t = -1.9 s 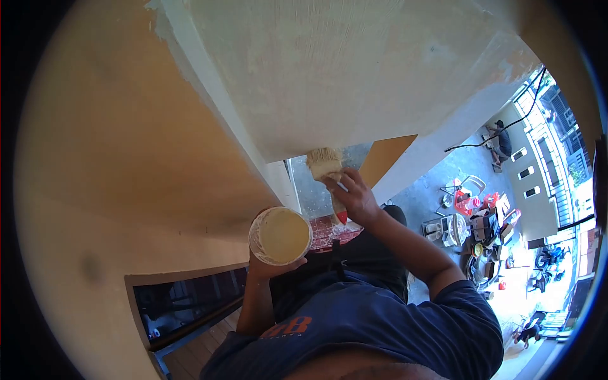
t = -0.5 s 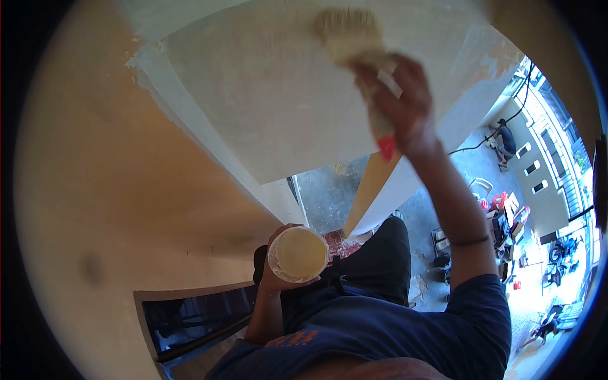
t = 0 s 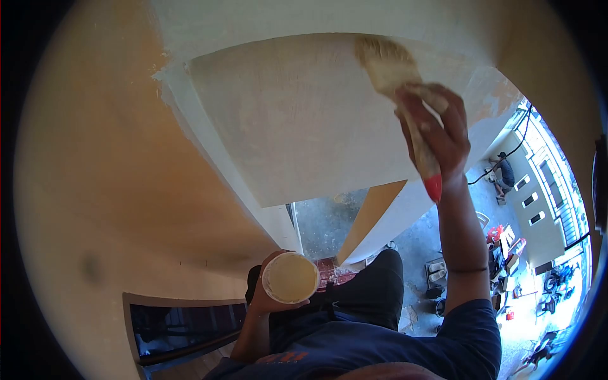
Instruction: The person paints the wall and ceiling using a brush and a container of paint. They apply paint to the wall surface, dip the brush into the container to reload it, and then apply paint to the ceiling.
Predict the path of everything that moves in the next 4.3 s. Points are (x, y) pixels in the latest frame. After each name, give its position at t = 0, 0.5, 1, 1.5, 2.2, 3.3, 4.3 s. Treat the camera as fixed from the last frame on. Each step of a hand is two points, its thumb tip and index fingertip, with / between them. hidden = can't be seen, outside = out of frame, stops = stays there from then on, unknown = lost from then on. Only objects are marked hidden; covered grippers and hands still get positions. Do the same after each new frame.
paintbrush with red-tipped handle: (406, 109) (359, 105) (331, 104) (271, 106) (263, 113) (263, 112) (270, 156)
clear plastic paint container: (290, 278) (292, 282) (290, 283) (289, 285) (290, 282) (294, 279) (288, 293)
left hand: (305, 305)/(284, 255) (305, 309)/(282, 258) (302, 310)/(280, 258) (301, 311)/(280, 260) (299, 309)/(280, 259) (300, 306)/(283, 257) (297, 319)/(283, 269)
right hand: (398, 117)/(397, 97) (362, 118)/(350, 92) (332, 112)/(313, 87) (282, 111)/(249, 90) (271, 115)/(238, 105) (269, 118)/(246, 109) (267, 155)/(253, 132)

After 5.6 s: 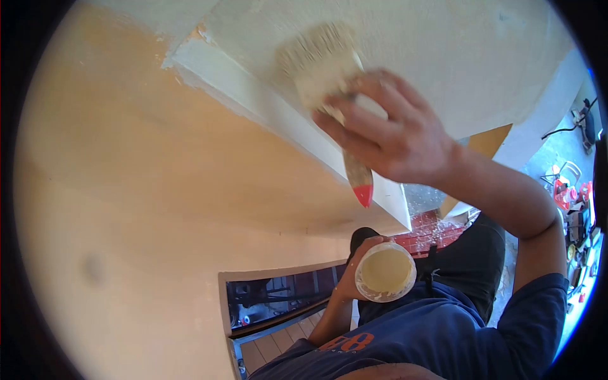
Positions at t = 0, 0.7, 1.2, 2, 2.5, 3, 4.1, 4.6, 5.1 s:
paintbrush with red-tipped handle: (339, 112) (410, 101) (402, 184) (465, 219) (557, 124) (548, 154) hidden hidden hidden
clear plastic paint container: (386, 272) (386, 274) (368, 277) (394, 271) (404, 279) (410, 281) hidden (412, 311) (407, 311)
left hand: (378, 299)/(379, 239) (377, 300)/(376, 240) (369, 304)/(363, 246) (399, 306)/(398, 236) (407, 314)/(411, 244) (411, 313)/(424, 242) unknown
right hand: (356, 136)/(333, 116) (356, 68)/(354, 49) (407, 200)/(398, 194) (469, 211)/(468, 211) (563, 130)/(560, 125) (550, 150)/(552, 149) unknown

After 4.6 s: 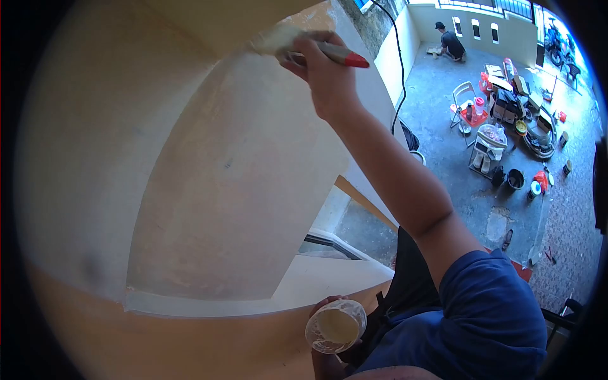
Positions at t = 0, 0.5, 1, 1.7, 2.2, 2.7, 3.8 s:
paintbrush with red-tipped handle: (309, 47) (298, 48) (347, 139) (292, 82) (314, 108) (295, 81) (265, 68)
clear plastic paint container: (336, 326) (336, 328) (337, 326) (329, 328) (326, 326) stops
right hand: (299, 40)/(305, 39) (283, 34)/(289, 38) (342, 132)/(349, 138) (285, 75)/(291, 80) (308, 102)/(312, 105) (303, 90)/(290, 83) (268, 81)/(252, 72)

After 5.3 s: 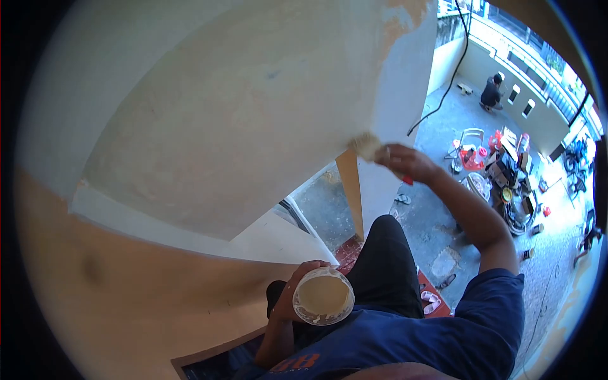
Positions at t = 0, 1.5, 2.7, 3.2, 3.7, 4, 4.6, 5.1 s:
paintbrush with red-tipped handle: (383, 158) (335, 101) (287, 17) (299, 148) (200, 35) (264, 145) (216, 170) (146, 28)
clear plastic paint container: (323, 296) (326, 272) (325, 275) (323, 274) (320, 279) (318, 281) (314, 283) (317, 287)
left hand: (320, 319)/(317, 264) (334, 305)/(311, 235) (334, 310)/(307, 236) (333, 312)/(300, 235) (333, 317)/(296, 240) (332, 318)/(289, 243) (333, 319)/(288, 247) (338, 330)/(283, 251)
right hand: (390, 166)/(378, 161) (348, 113)/(328, 104) (303, 25)/(273, 11) (308, 148)/(284, 141) (210, 38)/(174, 35) (279, 147)/(251, 144) (236, 171)/(210, 174) (148, 36)/(115, 36)

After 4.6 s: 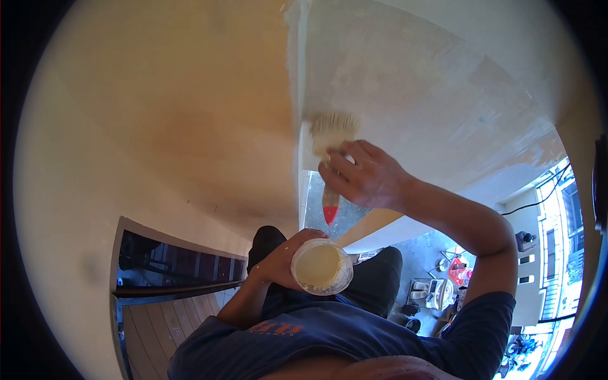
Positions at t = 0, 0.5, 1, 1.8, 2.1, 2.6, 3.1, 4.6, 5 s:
paintbrush with red-tipped handle: (333, 166) (400, 90) (327, 212) (358, 243) (361, 239) (352, 240) (340, 242) (353, 224) (366, 219)
clear plastic paint container: (321, 267) (324, 271) (309, 276) (346, 276) (356, 269) (356, 278) (343, 283) (306, 236) (324, 237)
left hand: (313, 295)/(324, 236) (313, 303)/(322, 237) (305, 295)/(319, 243) (340, 272)/(362, 209) (346, 241)/(371, 169) (346, 311)/(358, 248) (333, 309)/(338, 258) (313, 263)/(299, 215) (330, 281)/(319, 212)
right hand: (342, 177)/(329, 167) (392, 86)/(382, 67) (328, 224)/(322, 214) (361, 236)/(362, 239) (359, 221)/(362, 222) (395, 249)/(395, 246) (405, 287)/(404, 288) (352, 216)/(349, 224) (360, 229)/(358, 226)

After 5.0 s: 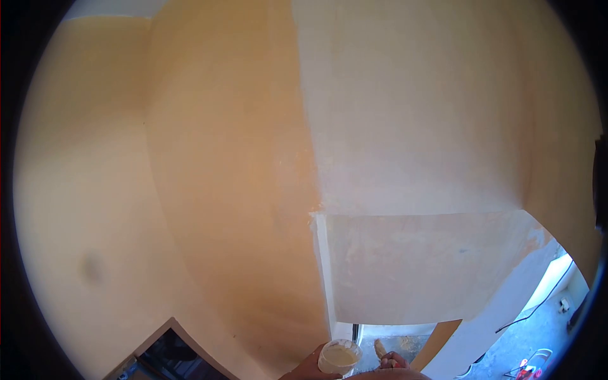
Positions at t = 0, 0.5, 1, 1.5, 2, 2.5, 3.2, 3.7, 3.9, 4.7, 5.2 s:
paintbrush with red-tipped handle: (385, 355) (384, 358) (381, 368) (371, 372) (375, 370) (376, 370) (382, 373) (372, 376) outside outside (362, 376)
clear plastic paint container: (339, 358) (352, 360) (352, 375) outside (349, 377) (349, 378) (358, 378) outside outside outside outside
left hand: outside/(338, 343) (358, 370)/(355, 331) outside/(347, 358) outside/(335, 366) (288, 364)/(272, 337) (184, 352)/(193, 337) (219, 363)/(214, 334) (254, 373)/(224, 351) (245, 379)/(203, 355) unknown
right hand: (378, 362)/(379, 361) (379, 362)/(378, 365) (370, 372)/(373, 376) (360, 372)/(365, 378) (366, 371)/(369, 375) (372, 373)/(375, 377) (376, 378)/outside (366, 379)/outside outside outside (355, 377)/outside

